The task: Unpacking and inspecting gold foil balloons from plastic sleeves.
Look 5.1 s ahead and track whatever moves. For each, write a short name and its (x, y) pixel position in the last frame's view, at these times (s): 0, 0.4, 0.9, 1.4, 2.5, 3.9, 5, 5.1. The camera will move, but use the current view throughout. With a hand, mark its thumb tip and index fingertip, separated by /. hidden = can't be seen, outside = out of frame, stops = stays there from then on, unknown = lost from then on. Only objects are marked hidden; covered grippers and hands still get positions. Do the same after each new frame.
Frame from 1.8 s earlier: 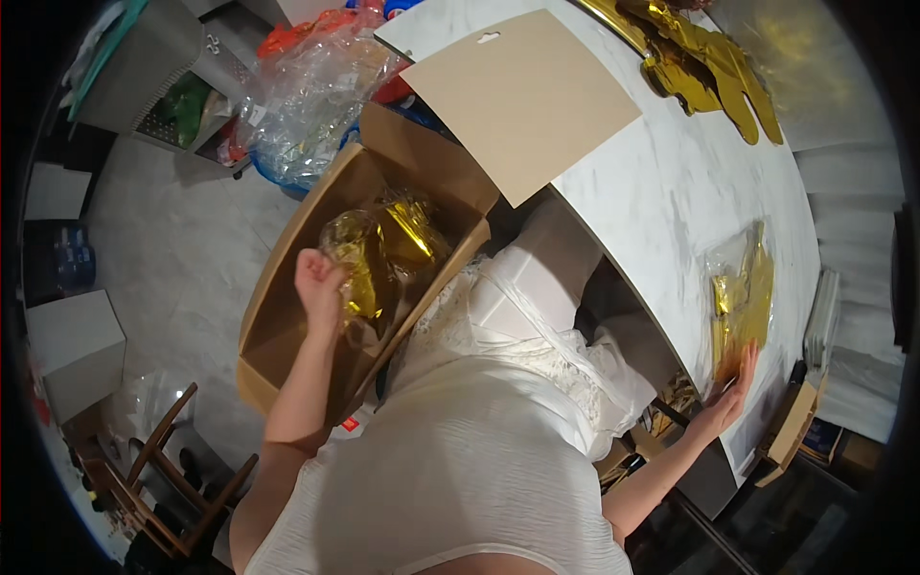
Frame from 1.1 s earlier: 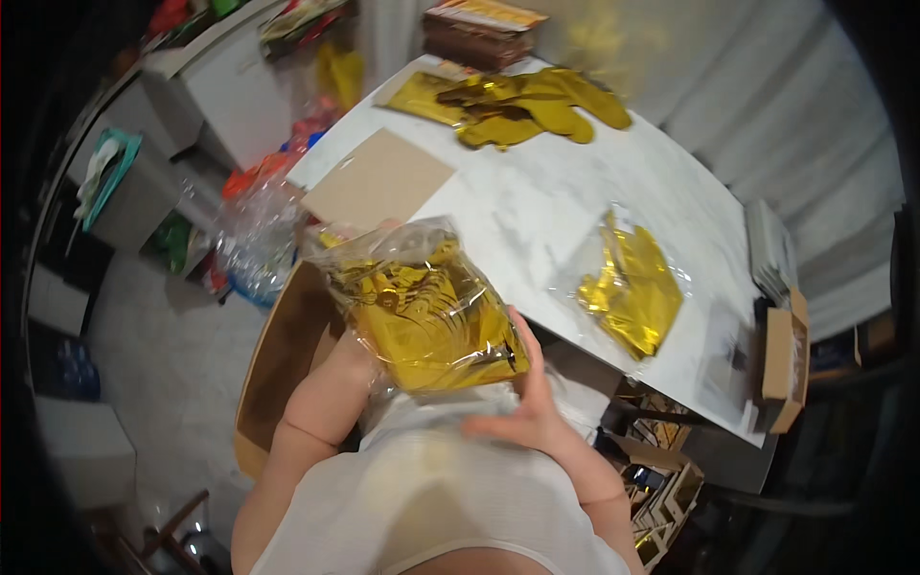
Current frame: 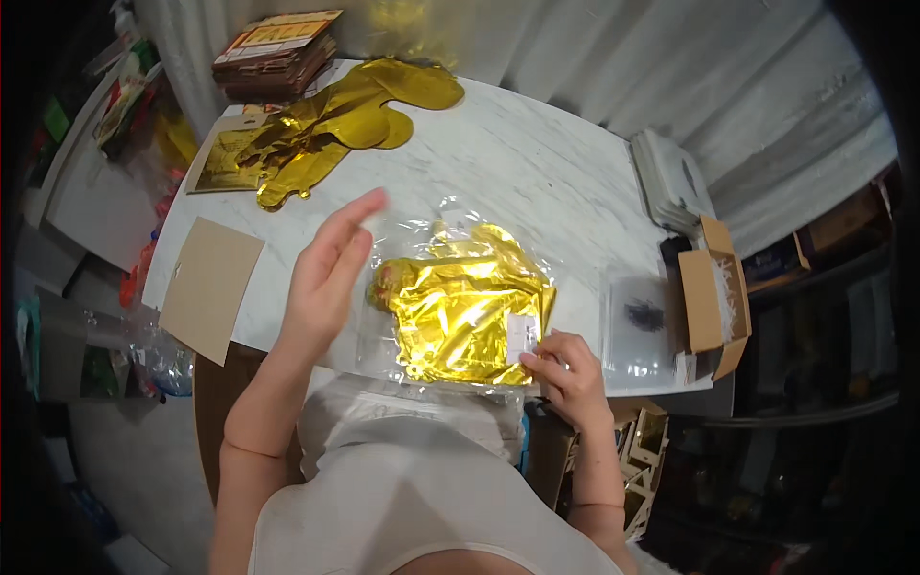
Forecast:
gold foil letter L balloon: (457, 316) (440, 324) (455, 324) (465, 316) (453, 320) (456, 325) (449, 327) (449, 328)
left hand: (367, 237)/(391, 213) (225, 563)/outside (302, 410)/(341, 411) (423, 224)/(421, 215) (426, 263)/(428, 248) (435, 260)/(438, 246) (334, 299)/(355, 297) (303, 293)/(322, 293)
right hand: (541, 369)/(529, 360) (465, 293)/(457, 251) (434, 235)/(436, 220) (461, 224)/(457, 208) (448, 248)/(450, 242) (454, 231)/(454, 234) (412, 291)/(416, 276) (413, 290)/(415, 279)

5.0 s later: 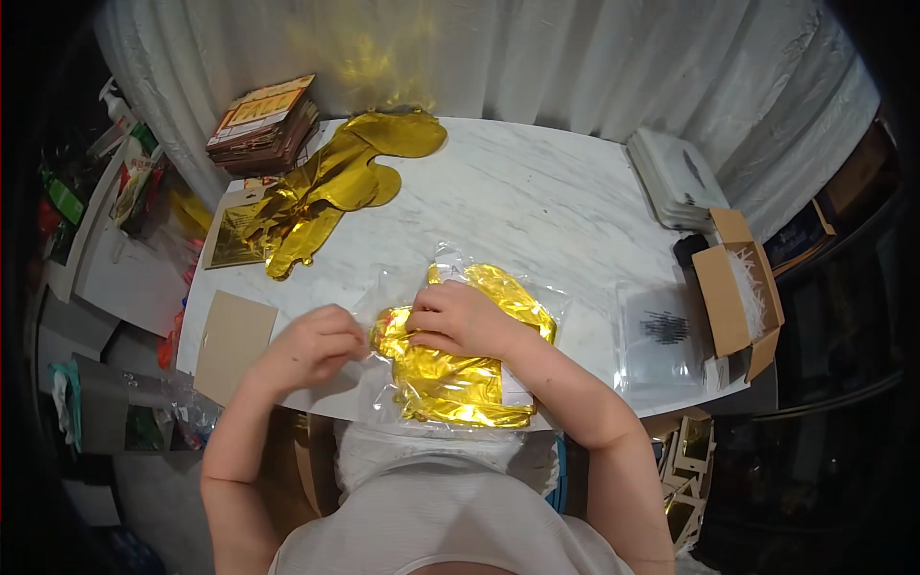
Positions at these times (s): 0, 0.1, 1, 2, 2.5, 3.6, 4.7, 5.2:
gold foil letter L balloon: (453, 374) (453, 375) (442, 381) (457, 363) (448, 345) (463, 319) (463, 319) (473, 306)
clear plastic sleeve labelled L: (443, 374) (442, 373) (429, 383) (454, 369) (578, 335) (205, 438) hidden hidden
left hand: (343, 360)/(360, 356) (314, 358)/(331, 355) (339, 380)/(342, 377) (404, 315)/(389, 324) (380, 319)/(385, 318) (179, 452)/(173, 445) (340, 370)/(348, 320) (365, 366)/(377, 327)
right hand: (415, 343)/(416, 328) (416, 342)/(416, 331) (434, 326)/(426, 312) (536, 368)/(547, 369) (665, 337)/(661, 338) (423, 473)/(433, 444) (425, 432)/(412, 359) (444, 403)/(440, 381)

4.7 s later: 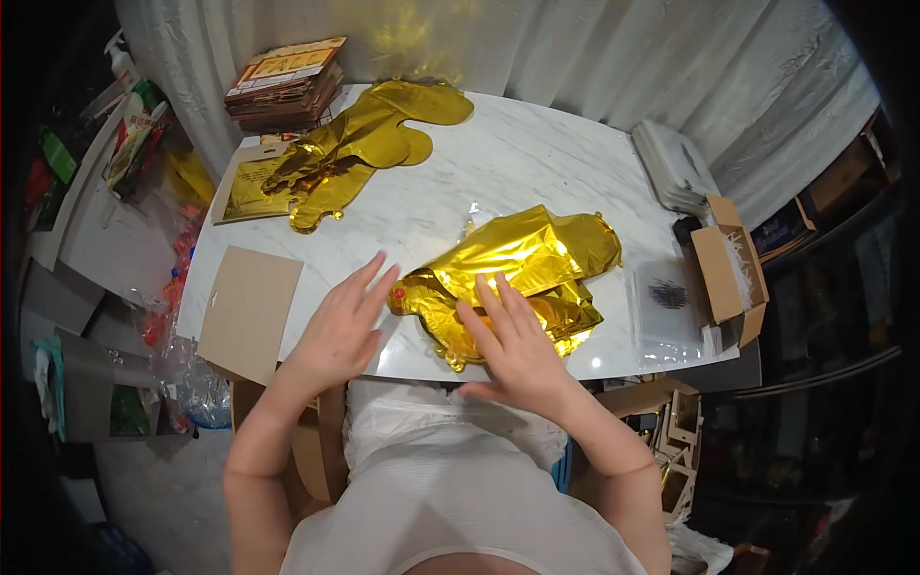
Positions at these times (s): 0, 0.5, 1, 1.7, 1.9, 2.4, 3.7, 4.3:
gold foil letter L balloon: (496, 270) (506, 262) (496, 263) (468, 229) (455, 236) (425, 247) (448, 256) (442, 261)
left hand: (372, 326)/(390, 269) (398, 321)/(414, 280) (433, 260)/(440, 243) (414, 200)/(398, 193) (391, 217)/(386, 221) (339, 308)/(347, 306) (358, 330)/(363, 328) (358, 330)/(361, 328)
right hand: (463, 387)/(460, 307) (481, 356)/(480, 332) (528, 241)/(532, 231) (520, 241)/(552, 164) (479, 296)/(499, 191) (462, 287)/(453, 228) (567, 220)/(577, 207) (428, 200)/(435, 185)

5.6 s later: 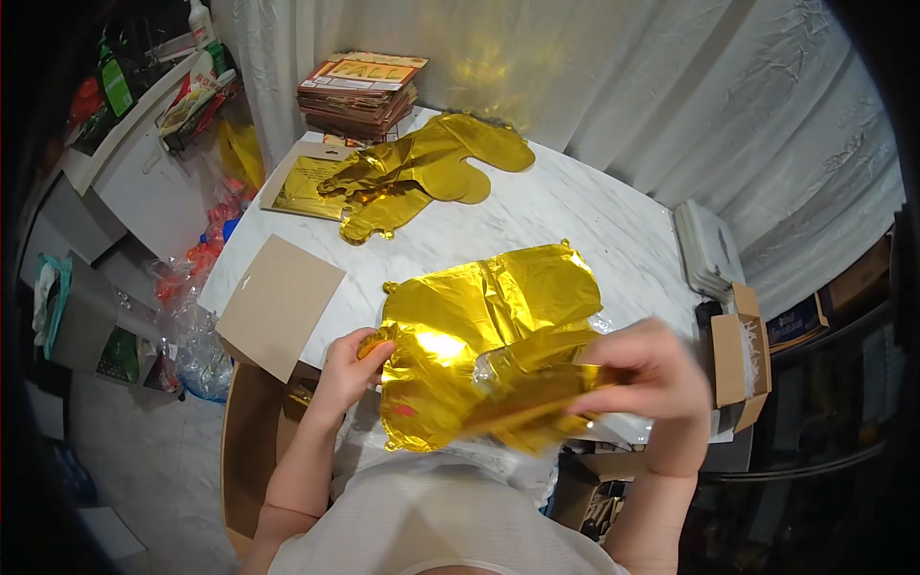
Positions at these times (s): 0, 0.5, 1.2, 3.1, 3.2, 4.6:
gold foil letter L balloon: (474, 323) (462, 339) (462, 330) (543, 205) (545, 206) (557, 207)
left hand: (389, 346)/(394, 347) (381, 327)/(395, 335) (392, 353)/(391, 342) (509, 205)/(494, 191) (509, 204)/(495, 192) (517, 209)/(502, 187)
right hand: (565, 423)/(579, 387) (442, 326)/(439, 304) (469, 254)/(468, 230) (619, 172)/(619, 167) (618, 171)/(618, 166) (561, 192)/(584, 181)

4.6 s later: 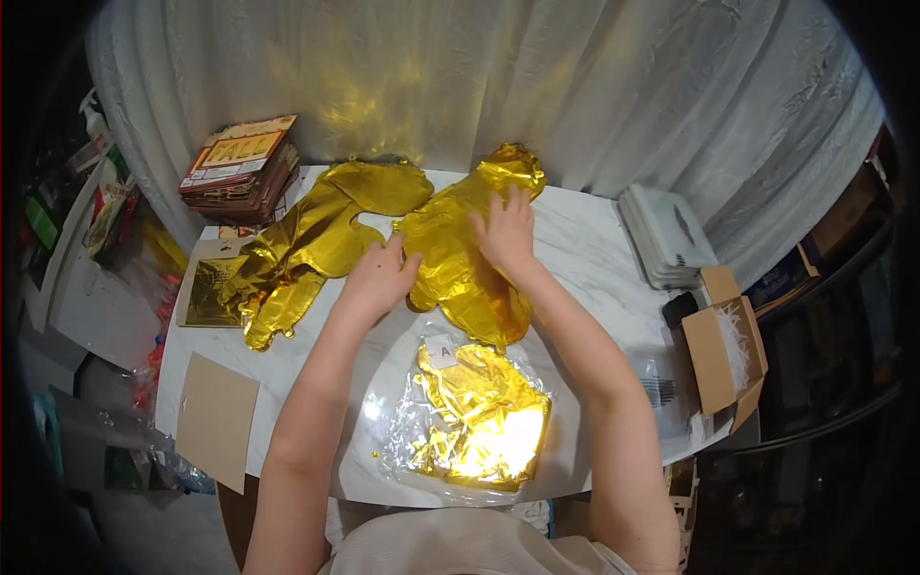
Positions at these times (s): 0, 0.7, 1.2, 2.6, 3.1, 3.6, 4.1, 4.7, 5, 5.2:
gold foil letter A balloon: (482, 417) (482, 417) (482, 417) (483, 440) (480, 464) (484, 445) (469, 437) (466, 446) stops
clear plastic sleeve labelled A: (464, 417) (464, 417) (464, 417) (476, 445) (473, 470) (479, 450) (467, 438) (438, 456) (440, 462) (443, 455)
left hand: (415, 264)/(396, 241) (426, 298)/(423, 280) (425, 289)/(419, 282) (462, 431)/(472, 385) (460, 407)/(459, 385) (397, 422)/(402, 404) (447, 472)/(461, 443) (295, 454)/(303, 446) (348, 468)/(353, 457) (382, 452)/(376, 434)
right hand: (468, 222)/(493, 200) (470, 317)/(488, 292) (468, 305)/(485, 297) (520, 396)/(524, 392) (518, 408)/(519, 404) (535, 387)/(539, 385) (471, 501)/(463, 471) (497, 484)/(489, 476) (513, 468)/(533, 436) (516, 458)/(527, 435)

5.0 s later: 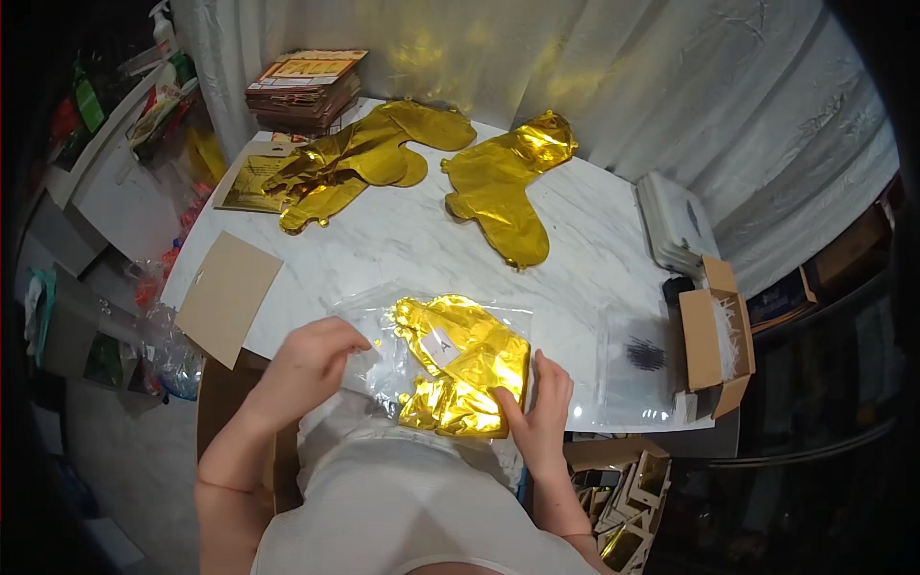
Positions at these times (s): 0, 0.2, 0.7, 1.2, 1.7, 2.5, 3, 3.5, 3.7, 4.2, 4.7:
gold foil letter A balloon: (460, 367) (457, 365) (456, 359) (452, 367) (418, 364) (306, 270) (272, 286) (420, 330) (424, 327) (411, 325) (411, 325)
clear plastic sleeve labelled A: (438, 367) (441, 365) (442, 358) (443, 367) (454, 375) (506, 378) (455, 438) (707, 445) (705, 430) (488, 262) (146, 374)
left hand: (351, 348)/(359, 337) (385, 347)/(383, 331) (388, 314)/(392, 286) (403, 323)/(400, 322) (348, 346)/(355, 327) (168, 294)/(167, 271) (124, 269)/(124, 248) (427, 285)/(433, 256) (481, 310)/(485, 292) (455, 334)/(455, 273) (142, 426)/(135, 414)
right hand: (506, 392)/(530, 361) (510, 384)/(524, 361) (515, 374)/(525, 354) (529, 365)/(528, 362) (524, 369)/(525, 364) (580, 390)/(592, 369) (527, 434)/(516, 423) (662, 451)/(667, 446) (642, 434)/(652, 431) (525, 328)/(529, 316) (457, 420)/(449, 400)

